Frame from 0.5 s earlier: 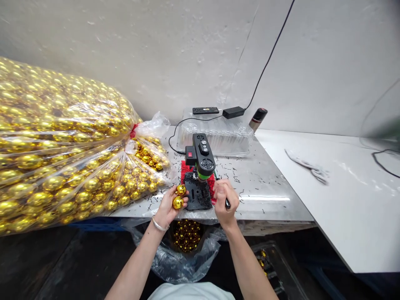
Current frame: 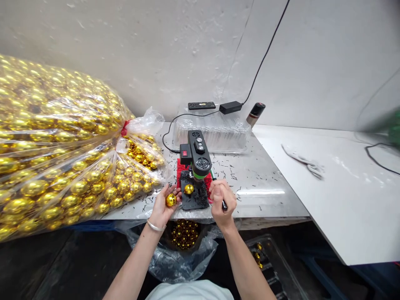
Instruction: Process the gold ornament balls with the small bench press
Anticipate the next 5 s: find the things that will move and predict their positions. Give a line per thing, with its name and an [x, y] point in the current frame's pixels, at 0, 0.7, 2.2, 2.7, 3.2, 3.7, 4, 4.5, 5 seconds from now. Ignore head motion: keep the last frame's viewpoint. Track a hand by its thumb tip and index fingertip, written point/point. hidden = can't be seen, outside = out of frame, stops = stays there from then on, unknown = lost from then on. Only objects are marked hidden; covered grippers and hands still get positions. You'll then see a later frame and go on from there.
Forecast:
black press lever handle: [222, 201] [223, 199] [225, 187] stops
gold ornament ball: [189, 190] hidden hidden hidden [193, 246] [196, 215] [194, 214] [185, 189] [192, 187]
gold ornament ball: [171, 200] hidden [171, 254] [174, 247] [177, 238] [182, 227] [181, 226] [179, 203] hidden
left hand: [170, 185]/[176, 186] [184, 257]/[188, 253] [177, 235]/[177, 237] unknown

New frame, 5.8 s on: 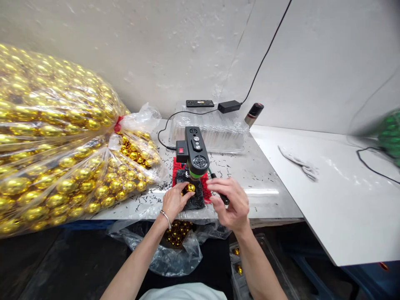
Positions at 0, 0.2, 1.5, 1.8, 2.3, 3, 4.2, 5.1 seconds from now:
black press lever handle: [221, 192] [217, 204] [221, 198] [220, 199] [218, 202] [218, 202] [217, 204] [224, 196]
clear plastic liner bag: [170, 252] [170, 252] [170, 252] [174, 255] [178, 259] stops
gold ornament ball: hidden hidden hidden hidden hidden [176, 198] [191, 189] [188, 190]
left hand: [192, 191]/[190, 183] [192, 191]/[190, 183] [177, 232]/[174, 228] unknown
right hand: [213, 197]/[210, 188] [209, 196]/[204, 203] [215, 185]/[212, 199] [214, 187]/[212, 202] [211, 190]/[209, 202] [212, 191]/[208, 203] [211, 195]/[207, 205] [216, 187]/[212, 200]

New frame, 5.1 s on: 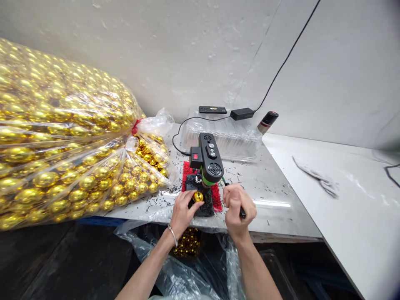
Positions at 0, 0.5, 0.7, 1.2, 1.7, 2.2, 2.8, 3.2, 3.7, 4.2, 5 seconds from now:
black press lever handle: [239, 207] [233, 212] [233, 212] [232, 212] [232, 213] [231, 213] [231, 214] [224, 215] [219, 214] [236, 209] [233, 213]
gold ornament ball: hidden hidden hidden [166, 160] [160, 166] [196, 192] [201, 195] [201, 195] [201, 195] [201, 223] hidden
gold ornament ball: hidden hidden hidden hidden [152, 185] hidden hidden hidden hidden hidden [186, 208]
left hand: [202, 204]/[200, 194] [168, 173]/[169, 170] [168, 175]/[167, 169] [168, 162]/[166, 159] [155, 163]/[161, 163] [198, 194]/[197, 187] [205, 197]/[202, 190] [205, 198]/[202, 192] [205, 198]/[201, 192] [206, 226]/[203, 223] [188, 206]/[190, 200]
right hand: [231, 196]/[226, 210] [227, 199]/[224, 214] [227, 199]/[224, 214] [226, 200]/[222, 213] [226, 201]/[221, 213] [225, 201]/[221, 213] [226, 203]/[220, 214] [222, 211]/[216, 215] [218, 212]/[213, 215] [231, 194]/[227, 209] [227, 200]/[222, 214]

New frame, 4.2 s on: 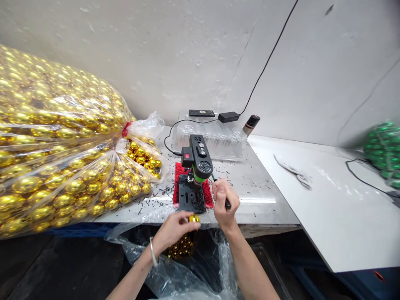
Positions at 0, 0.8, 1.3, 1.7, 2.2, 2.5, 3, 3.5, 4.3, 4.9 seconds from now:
black press lever handle: [225, 199] [222, 204] [222, 204] [221, 205] [220, 205] [215, 208] [218, 207] stops
gold ornament ball: hidden [179, 205] [180, 197] [186, 191] [193, 193] [193, 193] [194, 193] [192, 237] hidden hidden
left hand: [199, 220]/[196, 219] [182, 203]/[183, 198] [181, 197]/[180, 189] [190, 192]/[186, 186] [197, 196]/[195, 187] [198, 197]/[195, 188] [198, 196]/[195, 188] [191, 238]/[192, 224] [162, 167]/[161, 166] [172, 188]/[176, 183]
right hand: [220, 186]/[217, 200] [217, 193]/[213, 205] [215, 194]/[212, 205] [215, 194]/[211, 206] [215, 197]/[210, 206] [213, 203]/[207, 209] [214, 201]/[210, 209] [217, 194]/[216, 208] [216, 194]/[213, 207] [216, 195]/[212, 206]

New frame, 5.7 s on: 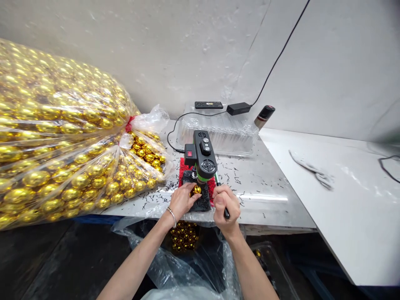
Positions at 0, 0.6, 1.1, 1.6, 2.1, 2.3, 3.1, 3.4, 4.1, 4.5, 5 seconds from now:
black press lever handle: [224, 208] [220, 208] [229, 205] [226, 205] [225, 206] [225, 206] [222, 208] [219, 208] [230, 202] [225, 206] [225, 206]
gold ornament ball: hidden hidden hidden [183, 244] [183, 197] [189, 189] [197, 190] [197, 191] [192, 212] hidden hidden
left hand: [199, 193]/[197, 185] [201, 193]/[198, 186] [200, 195]/[197, 186] [191, 235]/[193, 229] [188, 196]/[188, 190] [194, 191]/[191, 184] [200, 194]/[198, 186] [200, 194]/[198, 186] [195, 217]/[194, 204] [168, 183]/[171, 178] [158, 156]/[159, 151]
right hand: [218, 197]/[215, 208] [217, 206]/[211, 209] [222, 194]/[217, 206] [221, 193]/[217, 206] [219, 194]/[215, 205] [219, 194]/[216, 207] [218, 201]/[213, 209] [218, 206]/[210, 210] [225, 189]/[220, 204] [221, 194]/[217, 208] [219, 196]/[214, 207]

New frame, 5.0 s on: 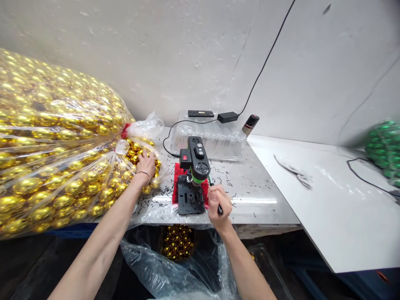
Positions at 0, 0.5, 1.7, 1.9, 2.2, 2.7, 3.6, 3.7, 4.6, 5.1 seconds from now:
gold ornament ball: hidden [145, 165] [188, 191] [189, 191] [188, 190] [191, 193] [193, 193] [193, 194] [188, 236] hidden
gold ornament ball: hidden [142, 177] hidden hidden hidden hidden hidden hidden [176, 258] [182, 217]
left hand: [153, 161]/[154, 156] [143, 163]/[149, 162] [192, 194]/[189, 187] [193, 194]/[189, 186] [191, 193]/[188, 185] [193, 197]/[192, 188] [195, 198]/[194, 192] [195, 198]/[194, 192] [188, 230]/[190, 242] [181, 211]/[186, 208]
right hand: [213, 195]/[209, 206] [212, 196]/[210, 207] [212, 195]/[209, 206] [212, 196]/[209, 205] [212, 196]/[209, 205] [212, 195]/[208, 204] [212, 206]/[205, 210] [211, 206]/[205, 209] [214, 193]/[210, 202] [213, 194]/[210, 203]

